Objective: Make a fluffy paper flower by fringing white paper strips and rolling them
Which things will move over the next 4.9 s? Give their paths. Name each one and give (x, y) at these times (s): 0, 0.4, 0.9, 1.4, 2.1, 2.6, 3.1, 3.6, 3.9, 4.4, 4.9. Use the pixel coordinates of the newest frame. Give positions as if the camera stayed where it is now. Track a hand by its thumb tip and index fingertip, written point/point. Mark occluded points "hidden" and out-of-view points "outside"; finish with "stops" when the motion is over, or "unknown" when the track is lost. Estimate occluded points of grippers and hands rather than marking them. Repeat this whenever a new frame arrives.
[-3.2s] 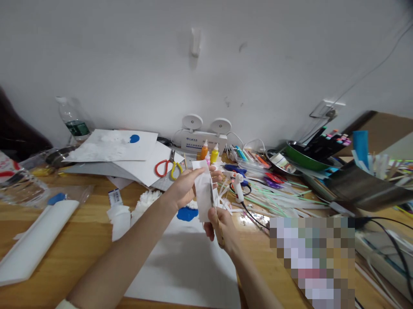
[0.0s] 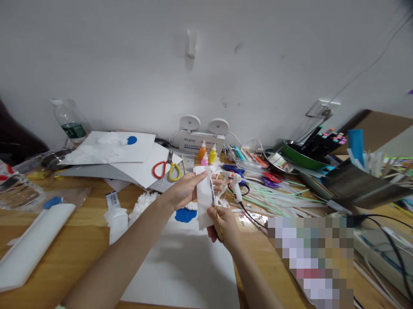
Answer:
white paper strip: (205, 199) (204, 202) (202, 202) (201, 205) (204, 206) (203, 200) (187, 175) (179, 172) (184, 175) (184, 175) (187, 172)
gold-handled scissors: (216, 211) (217, 211) (218, 209) (219, 209) (219, 209) (219, 208) (213, 214) (208, 216) stops
left hand: (209, 174)/(219, 174) (213, 177)/(222, 180) (215, 180)/(222, 185) (216, 185)/(221, 190) (218, 184)/(219, 188) (209, 177)/(217, 177) (180, 153)/(193, 150) (171, 149)/(183, 147) (177, 153)/(190, 151) (178, 153)/(190, 152) (181, 152)/(191, 154)
right hand: (207, 205)/(210, 227) (212, 204)/(209, 226) (212, 203)/(205, 217) (211, 202)/(207, 216) (211, 202)/(214, 224) (215, 199)/(209, 215) (206, 209)/(201, 221) (201, 217)/(197, 228) (200, 217)/(200, 231) (198, 216)/(200, 229) (198, 215)/(201, 226)

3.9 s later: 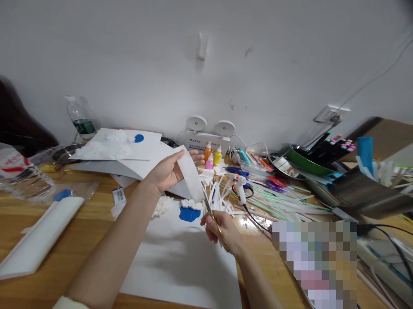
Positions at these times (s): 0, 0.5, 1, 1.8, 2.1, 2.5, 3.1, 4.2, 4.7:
white paper strip: (191, 174) (191, 174) (194, 171) (210, 176) (214, 181) (216, 185) (215, 185) (215, 184) (211, 189)
gold-handled scissors: (213, 217) (212, 217) (213, 216) (220, 209) (222, 209) (223, 208) (222, 208) (221, 209) (220, 211)
left hand: (186, 152)/(198, 151) (186, 152)/(198, 152) (189, 152)/(199, 154) (211, 171)/(213, 171) (215, 175)/(216, 177) (218, 181)/(215, 187) (216, 178)/(210, 185) (214, 172)/(221, 173) (214, 174)/(224, 174)
right hand: (205, 216)/(204, 230) (204, 215)/(204, 228) (203, 214)/(205, 225) (216, 206)/(207, 221) stops

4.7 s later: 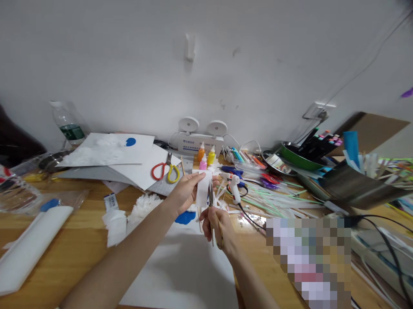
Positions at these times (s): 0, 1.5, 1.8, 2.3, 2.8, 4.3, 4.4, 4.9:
white paper strip: (203, 191) (209, 192) (208, 189) (209, 193) (202, 187) (206, 202) stops
left hand: (206, 175)/(216, 175) (213, 177)/(220, 176) (211, 176)/(219, 174) (212, 178)/(220, 178) (206, 173)/(213, 170) (216, 182)/(224, 188) (216, 181)/(224, 187) (213, 178)/(222, 181)
right hand: (211, 206)/(201, 221) (211, 204)/(210, 225) (210, 204)/(209, 225) (213, 204)/(208, 223) (207, 205)/(202, 221) (212, 200)/(213, 227) (212, 201)/(213, 226) (209, 203)/(212, 230)

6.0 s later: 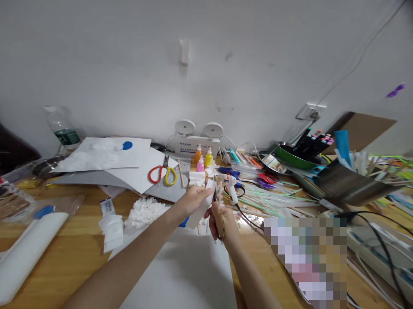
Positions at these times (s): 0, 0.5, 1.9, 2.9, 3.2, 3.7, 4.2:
white paper strip: (201, 207) (189, 185) (182, 180) (182, 180) (188, 186) (190, 187) (195, 186)
gold-handled scissors: (218, 209) (215, 210) (201, 220) (201, 219) (203, 219) (205, 219) (210, 214)
left hand: (215, 189)/(215, 205) (189, 167)/(198, 164) (176, 160)/(185, 155) (177, 161)/(186, 156) (185, 165)/(195, 161) (186, 167)/(195, 163) (187, 163)/(204, 169)
right hand: (214, 200)/(204, 220) (213, 202)/(201, 217) (195, 218)/(193, 234) (196, 219)/(193, 235) (197, 219)/(192, 232) (201, 218)/(191, 231) (204, 211)/(193, 222)

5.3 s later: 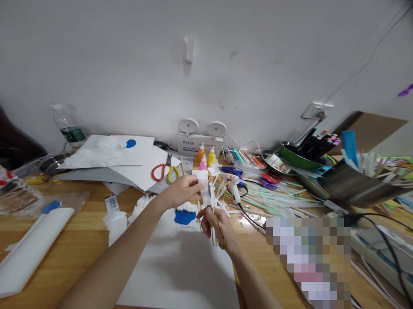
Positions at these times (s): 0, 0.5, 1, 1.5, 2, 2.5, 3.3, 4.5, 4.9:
white paper strip: (204, 185) (205, 188) (204, 186) (204, 183) (203, 183) (206, 191) (210, 192) (206, 190) (207, 202)
right hand: (206, 207)/(197, 219) (205, 206)/(198, 219) (208, 205)/(197, 221) (206, 207)/(198, 220) (203, 209)/(200, 222) (210, 206)/(199, 220) (211, 202)/(204, 218) (210, 204)/(205, 224) (214, 202)/(210, 228)

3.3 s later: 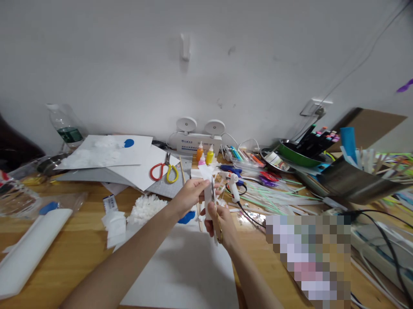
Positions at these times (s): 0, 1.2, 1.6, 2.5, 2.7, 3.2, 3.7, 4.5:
white paper strip: (208, 191) (204, 189) (206, 201) (206, 204) (207, 205) (206, 206) (205, 201) (202, 204)
left hand: (212, 182)/(219, 186) (205, 176)/(213, 175) (211, 182)/(219, 186) (215, 183)/(221, 191) (216, 184)/(221, 192) (216, 185)/(220, 194) (211, 177)/(218, 184) (214, 187)/(208, 200)
right hand: (210, 201)/(202, 217) (208, 203)/(203, 223) (212, 201)/(209, 227) (211, 200)/(211, 228) (212, 200)/(211, 227) (211, 200)/(212, 228) (207, 202)/(212, 230) (212, 200)/(206, 217)

